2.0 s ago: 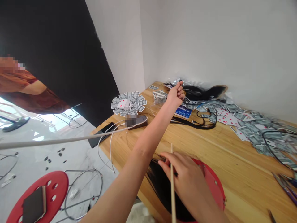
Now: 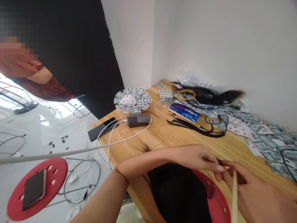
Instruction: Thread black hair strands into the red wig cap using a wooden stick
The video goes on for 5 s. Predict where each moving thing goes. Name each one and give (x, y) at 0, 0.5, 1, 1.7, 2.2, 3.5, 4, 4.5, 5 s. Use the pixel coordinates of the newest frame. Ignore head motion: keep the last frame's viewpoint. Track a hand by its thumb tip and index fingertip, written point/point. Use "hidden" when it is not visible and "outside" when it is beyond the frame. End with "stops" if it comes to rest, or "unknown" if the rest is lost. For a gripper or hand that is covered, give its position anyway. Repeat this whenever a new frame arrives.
long wooden stick: hidden hidden hidden (279, 215) (282, 206) (215, 163) (209, 175) (227, 187) (246, 203)
thin lock of black hair: (221, 163) (219, 155) (214, 159) (212, 139) (210, 133) (209, 148) (207, 149) (218, 147) (220, 143)
left hand: (225, 172)/(219, 182) (219, 152)/(210, 159) (218, 160)/(213, 167) (214, 132)/(203, 140) (202, 120)/(195, 125) (208, 148)/(197, 148) (213, 153)/(200, 148) (227, 148)/(215, 146) (225, 143)/(215, 144)

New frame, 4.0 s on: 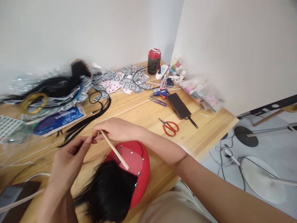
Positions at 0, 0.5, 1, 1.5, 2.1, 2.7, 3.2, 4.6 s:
long wooden stick: (114, 149) (120, 146) (122, 148) (121, 153) (153, 159) (170, 153) (156, 137) (153, 166)
thin lock of black hair: (93, 140) (80, 139) (69, 140) (81, 141) hidden hidden hidden hidden
left hand: (94, 139)/(94, 141) (73, 139)/(75, 143) (65, 140)/(73, 141) (78, 142)/(85, 136) (92, 194)/(111, 184) (118, 195)/(129, 184) (117, 195)/(127, 187) unknown
right hand: (95, 139)/(94, 140) (92, 141)/(93, 143) (84, 144)/(81, 139) (78, 143)/(88, 143) (109, 145)/(102, 149) (132, 166)/(124, 169) (124, 159)/(126, 160) (129, 164)/(126, 173)

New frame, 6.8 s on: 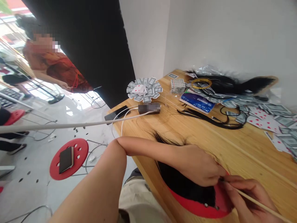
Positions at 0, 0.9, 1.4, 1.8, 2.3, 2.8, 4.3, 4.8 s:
left hand: (217, 179)/(213, 179) (212, 171)/(202, 172) (212, 172)/(202, 171) (208, 170)/(200, 170) (204, 170)/(198, 172) (209, 173)/(209, 181) (211, 169)/(209, 177) (210, 170)/(209, 176)

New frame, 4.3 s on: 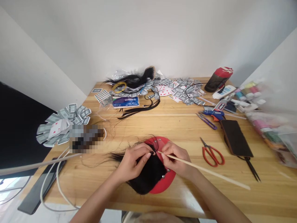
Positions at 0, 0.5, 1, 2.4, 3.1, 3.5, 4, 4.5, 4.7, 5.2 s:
long wooden stick: (203, 170) (201, 157) (199, 158) (193, 149) (190, 141) (191, 141) (193, 142) (219, 135) (250, 142) (211, 179)
thin lock of black hair: (152, 153) (152, 153) (148, 150) (147, 147) (150, 152) (148, 155) (111, 155) (105, 152) hidden hidden
left hand: (150, 153)/(153, 159) (150, 154)/(153, 159) (148, 151)/(146, 160) (146, 146)/(145, 155) (149, 151)/(148, 160) (146, 154)/(147, 163) (110, 154)/(112, 163) (105, 154)/(108, 160) (119, 165)/(125, 165) (151, 170)/(156, 169)
right hand: (163, 154)/(166, 160) (163, 152)/(167, 156) (160, 152)/(164, 155) (161, 151)/(164, 155) (161, 146)/(165, 155) (163, 145)/(167, 154) (163, 143)/(167, 153) (184, 126)/(187, 132) (204, 122)/(207, 128) (163, 157)/(164, 161)

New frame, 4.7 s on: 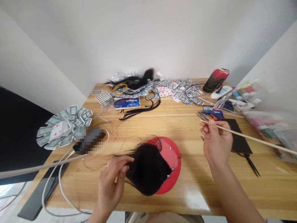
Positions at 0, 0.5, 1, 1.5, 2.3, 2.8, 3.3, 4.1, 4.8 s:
long wooden stick: (251, 138) (216, 174) (210, 180) (210, 180) (216, 175) (209, 157) (204, 151) (196, 141) (192, 138)
left hand: (125, 164)/(131, 164) (157, 168)/(162, 167) (157, 167)/(161, 167) (156, 167)/(161, 167) (156, 167)/(161, 167) (156, 166)/(161, 167) (156, 154)/(154, 164) (155, 153)/(154, 157) (150, 163)/(150, 170)
right hand: (207, 120)/(209, 126) (168, 155)/(169, 159) (167, 153)/(167, 158) (166, 153)/(167, 157) (166, 152)/(167, 156) (166, 149)/(169, 154) (166, 147)/(169, 153) (167, 143)/(169, 150) (169, 141)/(170, 148)

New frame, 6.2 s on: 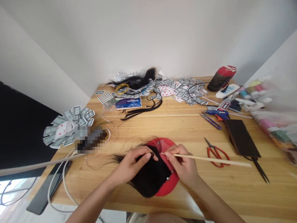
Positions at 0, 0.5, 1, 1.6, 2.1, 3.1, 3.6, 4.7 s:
long wooden stick: (206, 159) (212, 171) (201, 153) (200, 152) (194, 142) (199, 143) (246, 145) (214, 178)
thin lock of black hair: (152, 154) (152, 154) (146, 151) (146, 151) (149, 152) (102, 148) hidden hidden
left hand: (152, 154)/(159, 159) (153, 154)/(158, 160) (145, 150)/(151, 157) (144, 150)/(150, 157) (148, 151)/(154, 156) (103, 149)/(106, 158) (129, 170)/(136, 168) (155, 171)/(158, 173)
right hand: (168, 152)/(169, 159) (169, 153)/(171, 161) (168, 150)/(169, 157) (167, 150)/(168, 157) (167, 146)/(170, 156) (169, 142)/(174, 150) (200, 130)/(203, 138) (166, 154)/(168, 160)

